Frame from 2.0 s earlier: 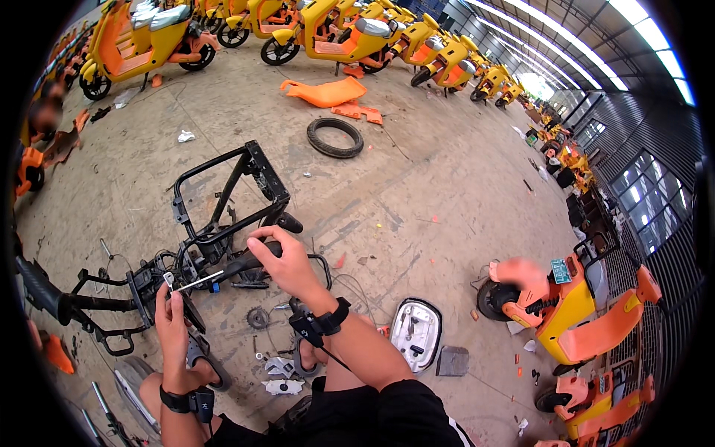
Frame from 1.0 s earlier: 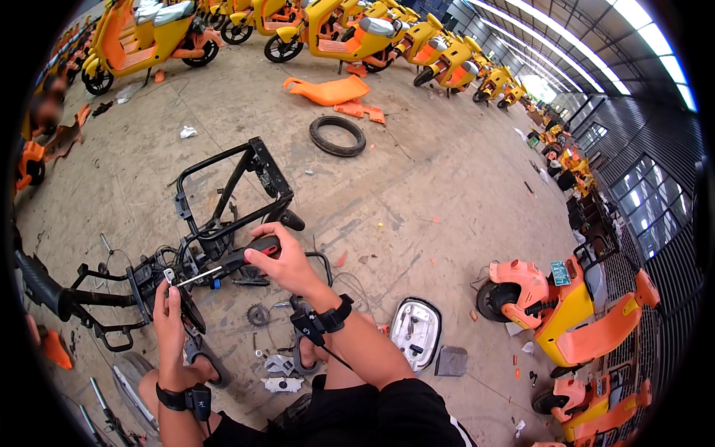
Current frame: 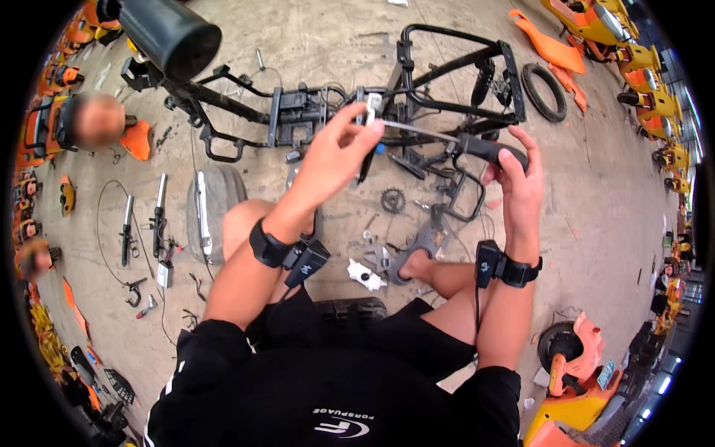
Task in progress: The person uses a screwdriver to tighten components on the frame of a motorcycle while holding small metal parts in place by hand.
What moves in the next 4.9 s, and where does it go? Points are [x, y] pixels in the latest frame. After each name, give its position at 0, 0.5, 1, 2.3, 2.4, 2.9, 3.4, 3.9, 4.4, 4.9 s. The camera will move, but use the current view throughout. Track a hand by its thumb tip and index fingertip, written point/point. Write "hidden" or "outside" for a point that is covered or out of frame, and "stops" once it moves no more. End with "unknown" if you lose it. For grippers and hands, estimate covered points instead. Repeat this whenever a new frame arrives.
black and red screwdriver: [465, 142] [465, 155] [486, 146] [457, 140] [454, 138] [457, 140] [455, 142] [450, 144] [453, 149] [454, 155]
black oval part with metal bracket: [366, 151] [371, 140] [366, 156] [360, 134] [357, 135] [357, 144] [359, 147] [357, 152] [359, 158] [368, 164]
left hand: [381, 127]/[368, 113] [380, 141]/[368, 114] [328, 102]/[394, 128] [341, 128]/[359, 112] [339, 129]/[351, 109] [330, 119]/[355, 120] [338, 119]/[358, 107] [342, 124]/[359, 115] [342, 122]/[359, 121] [367, 136]/[371, 135]
right hand: [504, 149]/[510, 130] [510, 142]/[501, 141] [540, 154]/[528, 154] [498, 141]/[495, 145] [495, 139]/[489, 144] [490, 147]/[493, 136] [492, 141]/[486, 137] [493, 144]/[484, 139] [494, 142]/[487, 132] [504, 148]/[495, 140]

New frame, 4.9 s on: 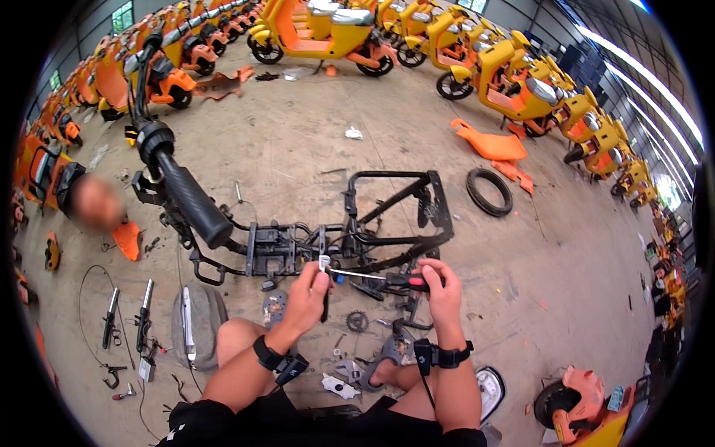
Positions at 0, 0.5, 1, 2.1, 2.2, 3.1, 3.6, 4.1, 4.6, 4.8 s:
right hand: [427, 266]/[421, 261] [429, 265]/[425, 256] [421, 264]/[423, 249] [430, 264]/[434, 250] [428, 265]/[436, 247] [428, 272]/[428, 253] [424, 268]/[421, 253] stops

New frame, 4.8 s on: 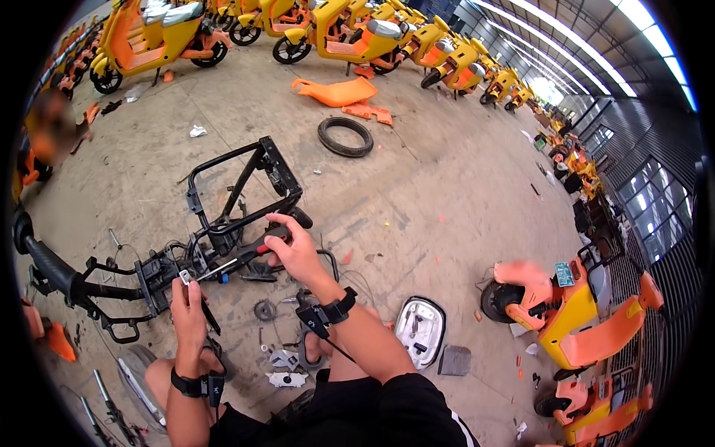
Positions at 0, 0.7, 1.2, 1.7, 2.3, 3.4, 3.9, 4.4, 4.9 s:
right hand: [266, 234]/[268, 219] [263, 236]/[267, 220] [262, 236]/[268, 223] [267, 237]/[273, 216] [261, 244]/[264, 220] [267, 242]/[269, 220] [262, 248]/[264, 233] [260, 246]/[261, 228] [259, 254]/[260, 230]

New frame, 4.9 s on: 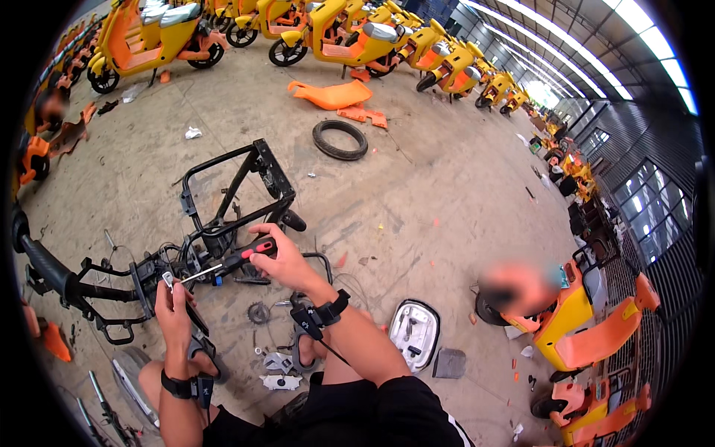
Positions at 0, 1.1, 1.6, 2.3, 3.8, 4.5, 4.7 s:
black oval part with metal bracket: [192, 311] [194, 296] [190, 301] [198, 306] [195, 310] stops
left hand: [177, 283]/[181, 283] [193, 282]/[190, 282] [186, 285]/[184, 282] [196, 288]/[193, 286] [188, 291]/[188, 289] [183, 289]/[184, 288] [173, 286]/[180, 287]

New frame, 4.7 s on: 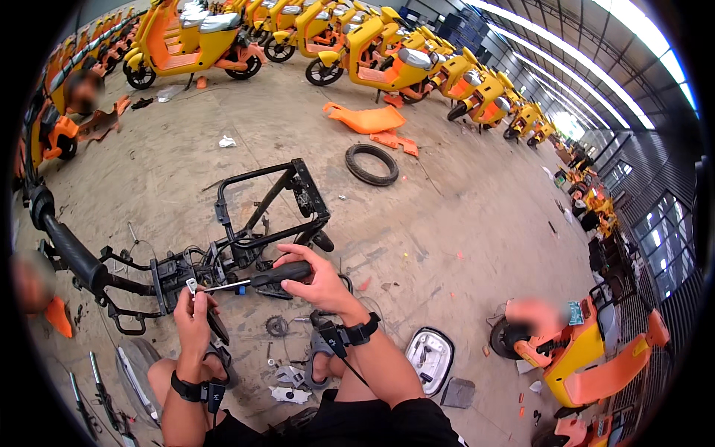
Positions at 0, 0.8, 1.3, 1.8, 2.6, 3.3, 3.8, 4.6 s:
black oval part with metal bracket: [213, 318] [214, 321] [218, 317] [216, 319] [210, 318] [209, 314] [207, 310] [207, 305]
left hand: [200, 291]/[205, 292] [206, 294]/[208, 293] [210, 296]/[214, 291] [218, 308]/[213, 290] [229, 314]/[206, 285] [229, 313]/[204, 284] [228, 314]/[205, 286] [226, 307]/[205, 274]
right hand: [285, 283]/[281, 246] [280, 268]/[282, 261] [292, 261]/[295, 257] [297, 262]/[301, 251] [299, 257]/[299, 246] [297, 260]/[296, 250] [295, 265]/[295, 249] [292, 253]/[293, 264]

